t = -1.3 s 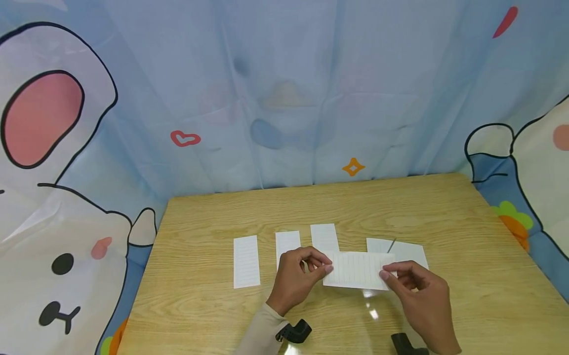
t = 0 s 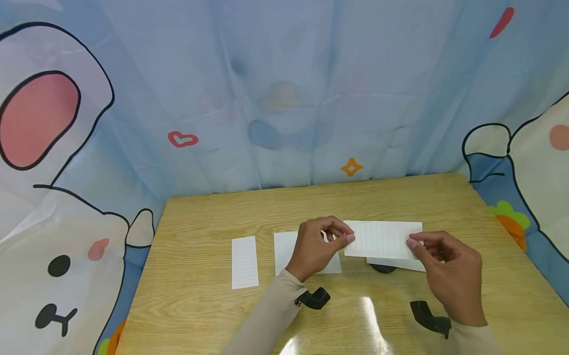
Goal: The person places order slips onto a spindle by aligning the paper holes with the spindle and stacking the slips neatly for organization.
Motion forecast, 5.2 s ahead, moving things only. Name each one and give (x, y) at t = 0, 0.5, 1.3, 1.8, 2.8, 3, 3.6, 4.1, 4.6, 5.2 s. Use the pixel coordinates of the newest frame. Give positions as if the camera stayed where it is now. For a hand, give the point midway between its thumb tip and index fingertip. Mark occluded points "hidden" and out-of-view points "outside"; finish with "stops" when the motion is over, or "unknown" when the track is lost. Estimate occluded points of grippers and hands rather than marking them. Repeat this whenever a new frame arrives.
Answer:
white lined order slip: (383, 240) (394, 232) (409, 231) (409, 231) (406, 236) (405, 237) (402, 243) (398, 248) (394, 254) (392, 258)
left hand: (367, 233) (379, 226) (395, 222) (396, 222) (394, 224) (394, 225) (392, 231) (388, 238) (386, 242) (383, 245)
right hand: (421, 236) (433, 229) (449, 227) (446, 230) (441, 236) (441, 236) (439, 240) (433, 247) (429, 252) (425, 257)

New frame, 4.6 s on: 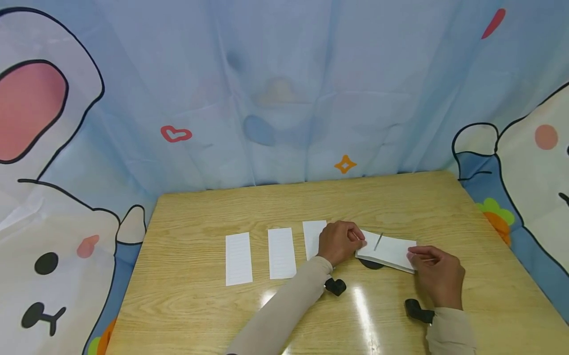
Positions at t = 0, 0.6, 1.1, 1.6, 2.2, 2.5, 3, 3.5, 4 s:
left hand: (378, 238) (376, 241) (374, 241) (374, 241) (374, 242) (373, 242) (366, 237) (351, 228) (337, 223)
right hand: (420, 248) (416, 253) (417, 256) (419, 260) (421, 258) (420, 260) (416, 255) (396, 255) (366, 258)

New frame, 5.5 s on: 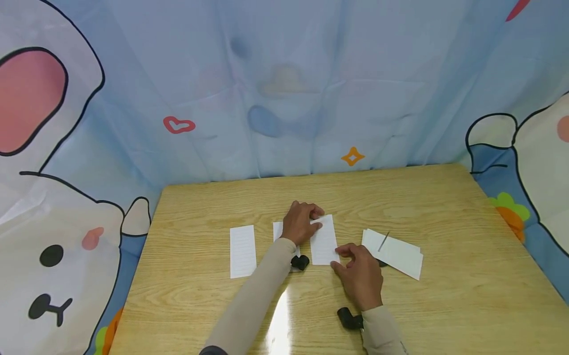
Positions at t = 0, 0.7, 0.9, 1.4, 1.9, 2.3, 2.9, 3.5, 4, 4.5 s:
white lined order slip: (325, 240) (322, 244) (321, 243) (320, 242) (323, 240) (333, 241) (357, 252) (396, 243) (417, 236) (424, 236)
left hand: (338, 218) (333, 217) (335, 219) (335, 217) (334, 214) (335, 213) (349, 217) (376, 216) (393, 217) (400, 217)
right hand: (349, 254) (349, 254) (349, 255) (348, 254) (347, 254) (360, 246) (389, 240) (426, 232) (445, 232) (450, 234)

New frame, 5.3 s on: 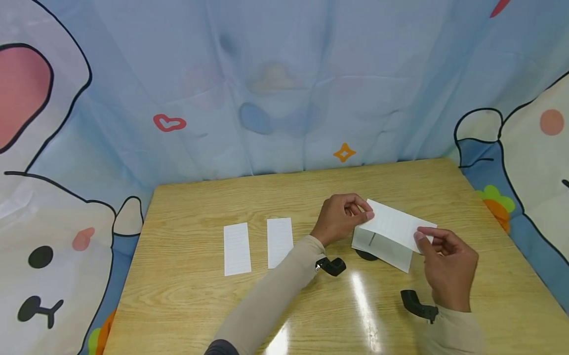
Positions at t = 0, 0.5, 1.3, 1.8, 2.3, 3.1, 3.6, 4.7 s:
white lined order slip: (397, 226) (393, 226) (388, 238) (385, 244) (382, 247) (380, 249) (380, 251) (376, 249)
left hand: (385, 212) (386, 213) (380, 225) (378, 230) (375, 233) (372, 235) (371, 237) (330, 223)
right hand: (429, 229) (429, 234) (423, 242) (419, 247) (416, 251) (411, 252) (411, 253) (392, 244)

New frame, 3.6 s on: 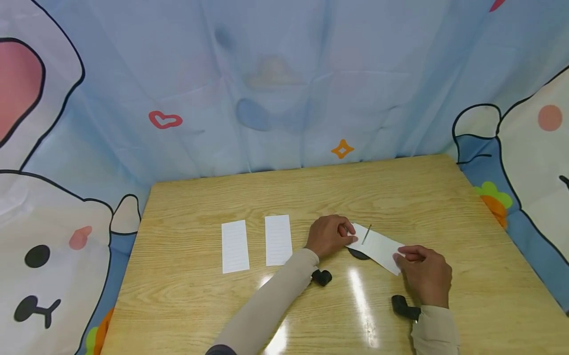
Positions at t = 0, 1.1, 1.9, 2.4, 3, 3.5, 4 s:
left hand: (369, 234) (328, 221) (289, 217) (291, 217) (296, 220) stops
right hand: (409, 250) (390, 241) (342, 249) (311, 254) (304, 256) stops

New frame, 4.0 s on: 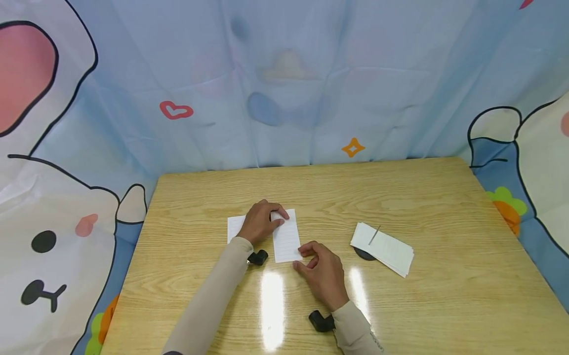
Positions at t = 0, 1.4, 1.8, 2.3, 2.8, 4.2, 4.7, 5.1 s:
white lined order slip: (286, 237) (301, 230) (310, 232) (321, 232) (332, 226) (367, 226) (374, 223) (381, 223)
left hand: (302, 219) (300, 217) (306, 217) (310, 217) (320, 216) (343, 213) (347, 213) (353, 213)
right hand: (312, 254) (327, 240) (330, 239) (341, 234) (355, 227) (382, 227) (387, 226) (395, 226)

